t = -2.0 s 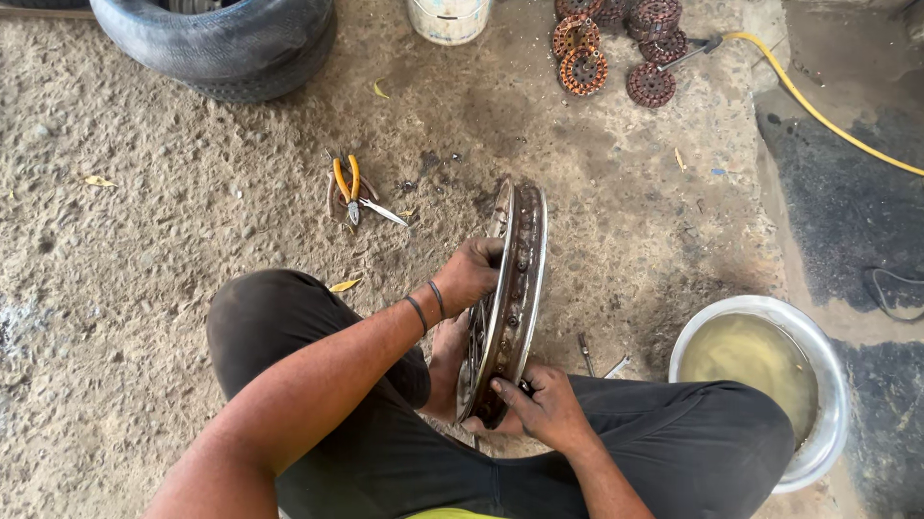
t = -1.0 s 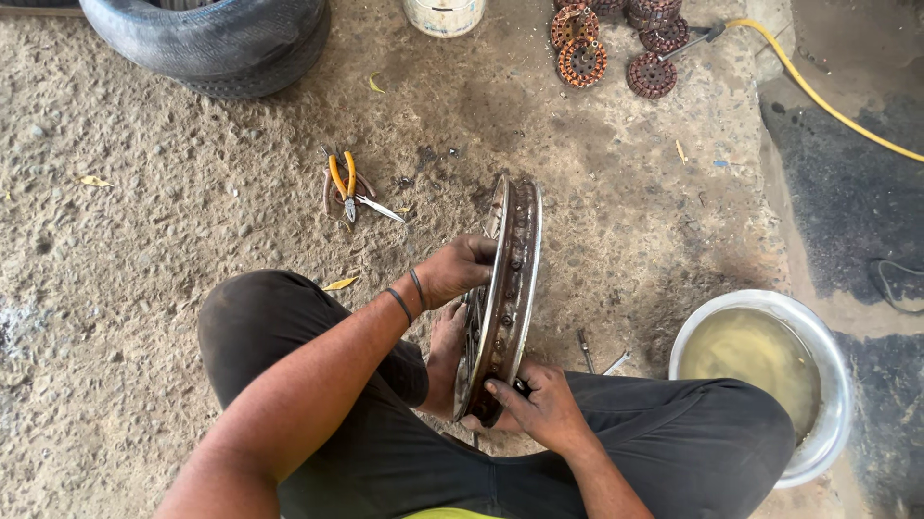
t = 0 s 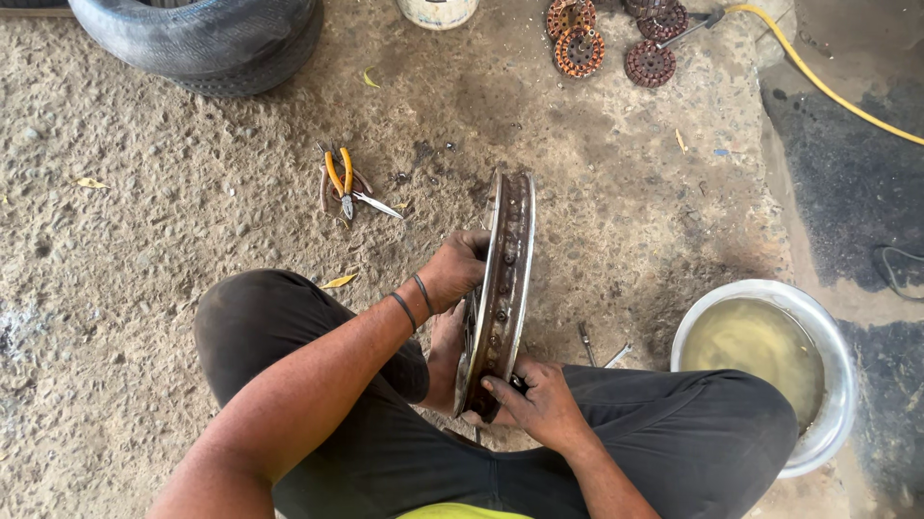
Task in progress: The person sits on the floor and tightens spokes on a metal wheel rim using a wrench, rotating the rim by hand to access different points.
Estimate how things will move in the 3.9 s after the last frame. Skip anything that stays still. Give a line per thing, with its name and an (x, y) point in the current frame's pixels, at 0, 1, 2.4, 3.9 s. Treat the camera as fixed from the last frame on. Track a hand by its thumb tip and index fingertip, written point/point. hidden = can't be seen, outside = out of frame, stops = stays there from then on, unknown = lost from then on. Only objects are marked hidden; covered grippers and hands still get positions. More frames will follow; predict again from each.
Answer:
left hand: (509, 273)/(515, 262) (507, 273)/(515, 259) (507, 275)/(515, 262) (543, 250)/(555, 229)
right hand: (488, 383)/(491, 374) (487, 387)/(494, 376) (487, 390)/(498, 381) (543, 239)/(548, 228)

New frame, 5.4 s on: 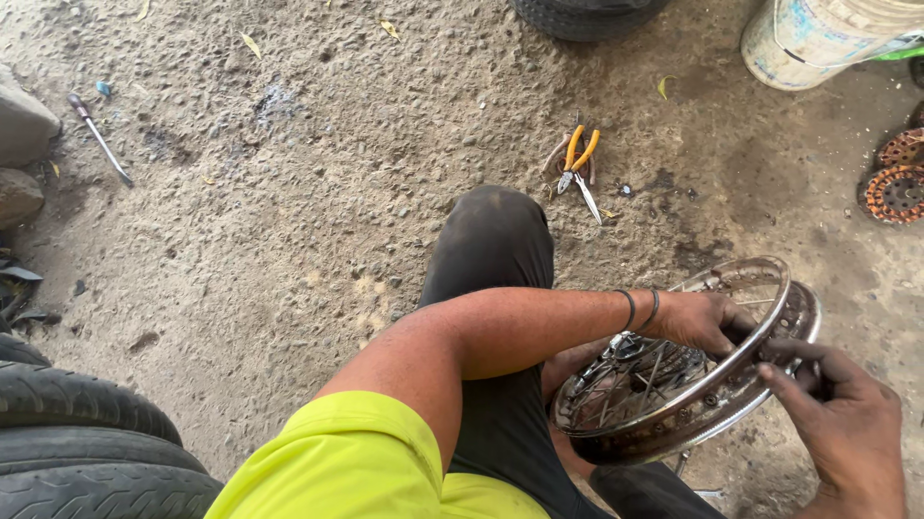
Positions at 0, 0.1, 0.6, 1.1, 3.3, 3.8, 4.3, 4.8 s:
spoked metal wheel rim: (684, 363) (685, 365) (687, 365) (687, 365) (703, 382) (709, 366) stops
small steel wrench: hidden hidden (795, 371) (796, 369) hidden (760, 392) (755, 389) (726, 399)
left hand: (761, 376)/(778, 369) (761, 376)/(779, 371) (758, 374)/(774, 371) (755, 372)/(772, 367) (727, 371)/(702, 378) (708, 373)/(705, 364) (717, 370)/(717, 364) (711, 366)/(718, 363)
right hand: (762, 371)/(771, 354) (762, 370)/(776, 354) (760, 370)/(775, 356) (759, 370)/(775, 357) (888, 491)/(877, 495) (752, 385)/(761, 381) (754, 390)/(764, 388) (733, 413)/(747, 413)

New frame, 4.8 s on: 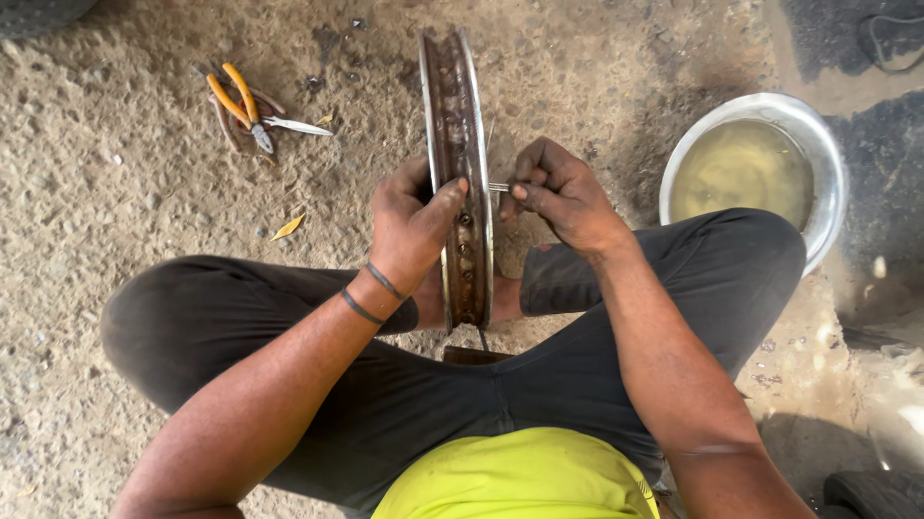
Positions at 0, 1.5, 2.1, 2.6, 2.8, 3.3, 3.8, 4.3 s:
spoked metal wheel rim: (458, 179) (452, 175) (454, 176) (414, 180) (404, 181) stops
small steel wrench: (501, 187) (493, 152) (512, 144) (508, 138) (502, 140) (499, 145) (493, 141) (490, 150)
left hand: (458, 185)/(462, 174) (445, 189)/(434, 171) (450, 183)/(449, 196) (353, 151)/(360, 166) (345, 135)/(353, 155) (345, 133)/(359, 150) (356, 131)/(363, 153) (345, 133)/(356, 160)
right hand: (514, 191)/(522, 180) (491, 159)/(490, 149) (533, 141)/(532, 134) (531, 133)/(527, 130) (526, 142)/(524, 138) (520, 156)/(515, 137) (520, 159)/(504, 131) (519, 161)/(499, 136)

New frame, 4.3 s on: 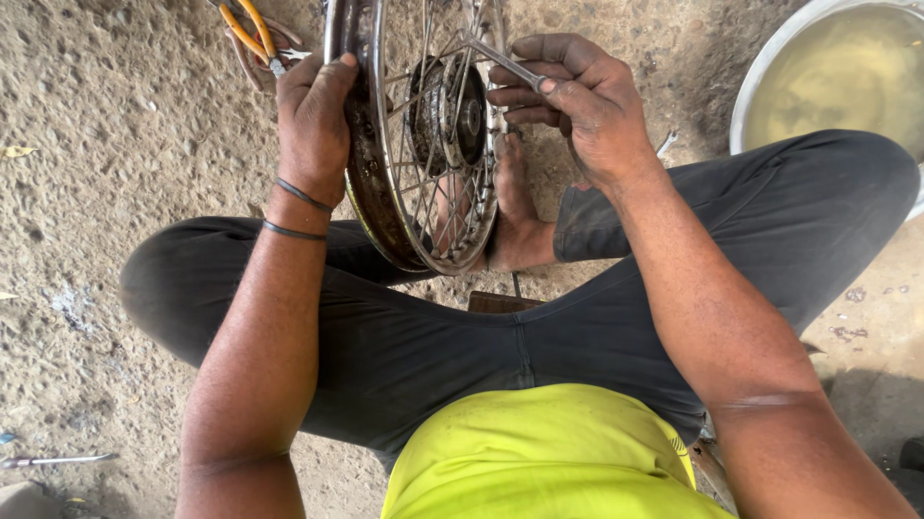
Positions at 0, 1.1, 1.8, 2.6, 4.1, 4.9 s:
spoked metal wheel rim: (416, 115) (420, 115) (422, 104) (431, 110) (428, 103) (433, 127)
small steel wrench: (511, 66) (448, 52) (448, 92) hidden hidden (494, 21)
left hand: (342, 56)/(359, 89) (353, 56)/(369, 85) (377, 53)/(385, 55) (406, 31)/(409, 32) (417, 33)/(427, 59) (415, 32)/(426, 57)
right hand: (546, 78)/(522, 47) (438, 56)/(426, 53) (437, 92)/(436, 79) outside outside (462, 26)/(470, 29)

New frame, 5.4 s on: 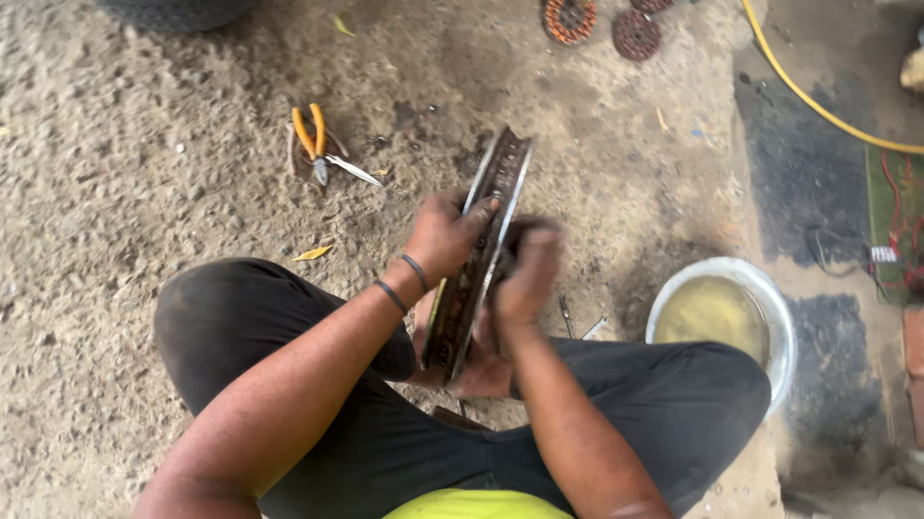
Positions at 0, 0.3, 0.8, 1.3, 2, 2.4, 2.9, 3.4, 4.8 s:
small steel wrench: (542, 208) (548, 204) (557, 198) (557, 196) (558, 194) (558, 191) stops
left hand: (491, 203)/(488, 210) (496, 202)/(492, 206) (514, 188)/(502, 199) (522, 186)/(516, 183) (513, 186)/(507, 188) (515, 186)/(513, 184) (520, 183)/(513, 183) (517, 188)/(503, 201) (516, 189)/(506, 204)
right hand: (552, 223)/(531, 220) (581, 129)/(555, 138) (535, 192)/(539, 192) (570, 209)/(547, 209) (541, 185)/(561, 172) (521, 225)/(528, 225) (604, 94)/(577, 110) (548, 178)/(549, 179) (545, 187)/(557, 176)

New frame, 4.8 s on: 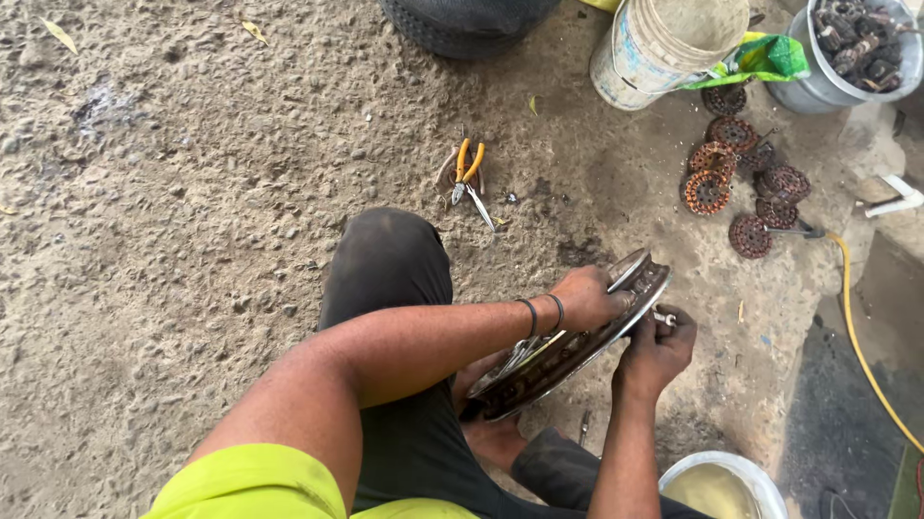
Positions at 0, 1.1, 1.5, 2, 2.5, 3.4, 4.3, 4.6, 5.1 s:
left hand: (628, 300)/(607, 306) (626, 300)/(613, 301) (628, 300)/(616, 304) (629, 300)/(623, 299) (630, 300)/(617, 299) (626, 297)/(618, 297) (630, 300)/(627, 299) (632, 304)/(626, 299) (618, 305)/(609, 308)
right hand: (648, 312)/(663, 309) (658, 310)/(663, 311) (647, 312)/(651, 311) (636, 333)/(642, 333) (626, 328)/(626, 322) (629, 326)/(631, 324) (607, 338)/(614, 322) (666, 307)/(652, 294) (600, 342)/(600, 337)

